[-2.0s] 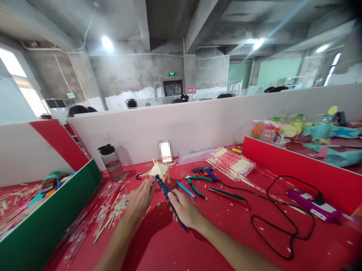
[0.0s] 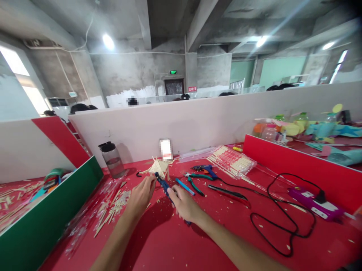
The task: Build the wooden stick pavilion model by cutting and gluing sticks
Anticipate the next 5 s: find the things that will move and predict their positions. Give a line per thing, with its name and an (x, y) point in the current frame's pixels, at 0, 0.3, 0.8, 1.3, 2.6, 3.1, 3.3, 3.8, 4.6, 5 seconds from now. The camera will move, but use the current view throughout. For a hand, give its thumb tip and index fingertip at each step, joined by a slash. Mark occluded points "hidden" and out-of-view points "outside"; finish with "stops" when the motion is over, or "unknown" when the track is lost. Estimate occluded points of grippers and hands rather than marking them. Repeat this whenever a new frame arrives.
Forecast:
blue-handled cutter: (169, 193) (164, 197) (158, 209) (164, 216) stops
short wooden stick piece: (154, 175) hidden hidden hidden (167, 192) (168, 190) stops
left hand: (155, 183)/(156, 181) (151, 181)/(152, 178) (157, 189)/(161, 190) (160, 191)/(163, 194) (166, 192)/(166, 196) (168, 191)/(167, 197) (168, 192)/(167, 198) (169, 192)/(168, 199) (168, 193)/(168, 199) (171, 191)/(170, 197)
right hand: (169, 189)/(173, 199) (166, 199)/(169, 202) (158, 218)/(162, 199) (168, 195)/(167, 192) (169, 192)/(169, 193) (171, 191)/(169, 192) (172, 192)/(171, 193) stops

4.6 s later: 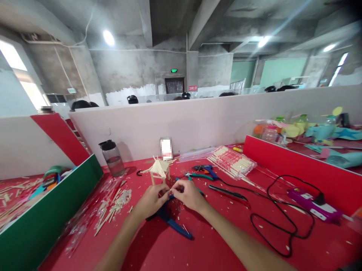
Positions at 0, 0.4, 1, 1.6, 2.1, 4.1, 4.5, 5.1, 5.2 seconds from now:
left hand: (169, 193)/(169, 199) (172, 191)/(171, 197) (172, 192)/(171, 199) (170, 193)/(169, 198) (169, 193)/(169, 196) (164, 195)/(164, 197) (163, 192)/(163, 191) (164, 192)/(165, 194) (164, 192)/(165, 194)

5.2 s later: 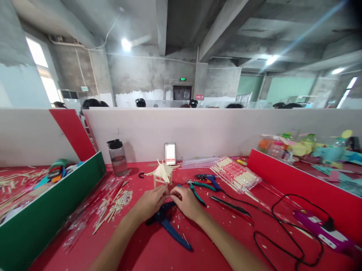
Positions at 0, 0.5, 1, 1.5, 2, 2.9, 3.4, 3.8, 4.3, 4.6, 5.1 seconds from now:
short wooden stick piece: hidden hidden hidden (164, 183) (166, 183) (157, 186) (162, 188) (167, 184) (171, 185) (171, 195) (165, 185)
left hand: (167, 196)/(167, 199) (165, 194)/(166, 196) (157, 188)/(155, 192) (165, 183)/(166, 189) (169, 182)/(166, 189) (160, 185)/(158, 191) (166, 188)/(162, 195) (170, 183)/(170, 188) (172, 186)/(171, 189) (175, 196)/(171, 200) (168, 187)/(166, 187)

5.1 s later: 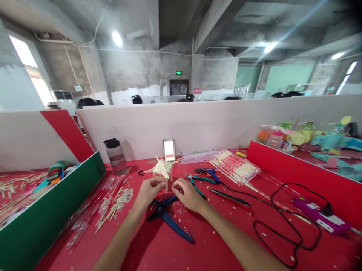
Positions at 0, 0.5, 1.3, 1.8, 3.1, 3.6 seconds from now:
short wooden stick piece: (164, 181) (167, 182) (136, 166) hidden hidden hidden
left hand: (167, 184)/(166, 183) (169, 182)/(169, 183) (137, 167)/(137, 168) (140, 187)/(138, 189) (167, 179)/(164, 184) (156, 177)/(155, 180)

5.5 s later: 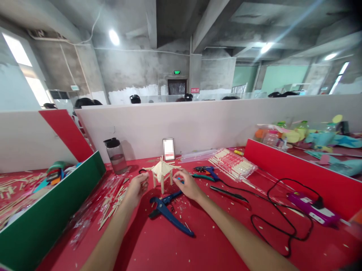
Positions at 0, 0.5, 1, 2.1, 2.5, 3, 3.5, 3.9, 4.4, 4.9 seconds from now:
left hand: (152, 174)/(149, 178) (133, 172)/(132, 174) unknown
right hand: (175, 178)/(174, 179) (176, 171)/(176, 172) (173, 172)/(176, 172) (197, 158)/(198, 161) (211, 154)/(210, 156) (236, 148)/(235, 153) (189, 164)/(188, 165) (179, 168)/(177, 169) (209, 151)/(210, 154) (208, 153)/(209, 154)

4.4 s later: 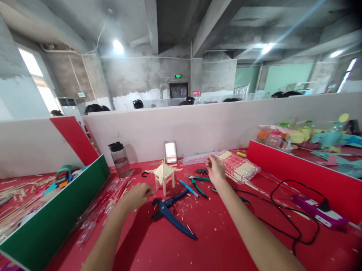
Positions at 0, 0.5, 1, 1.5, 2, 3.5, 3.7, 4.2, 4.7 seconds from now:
left hand: (152, 195)/(148, 199) (145, 189)/(146, 185) (159, 179)/(158, 184) (162, 177)/(160, 182) (161, 174)/(161, 181) (163, 176)/(164, 178) (163, 176)/(165, 179) stops
right hand: (209, 153)/(211, 156) (209, 155)/(210, 156) (177, 173)/(176, 174) (168, 181)/(168, 182) (167, 182)/(167, 182) (168, 179)/(171, 178) (168, 180)/(171, 179) (170, 180)/(170, 181) (171, 179)/(169, 181)

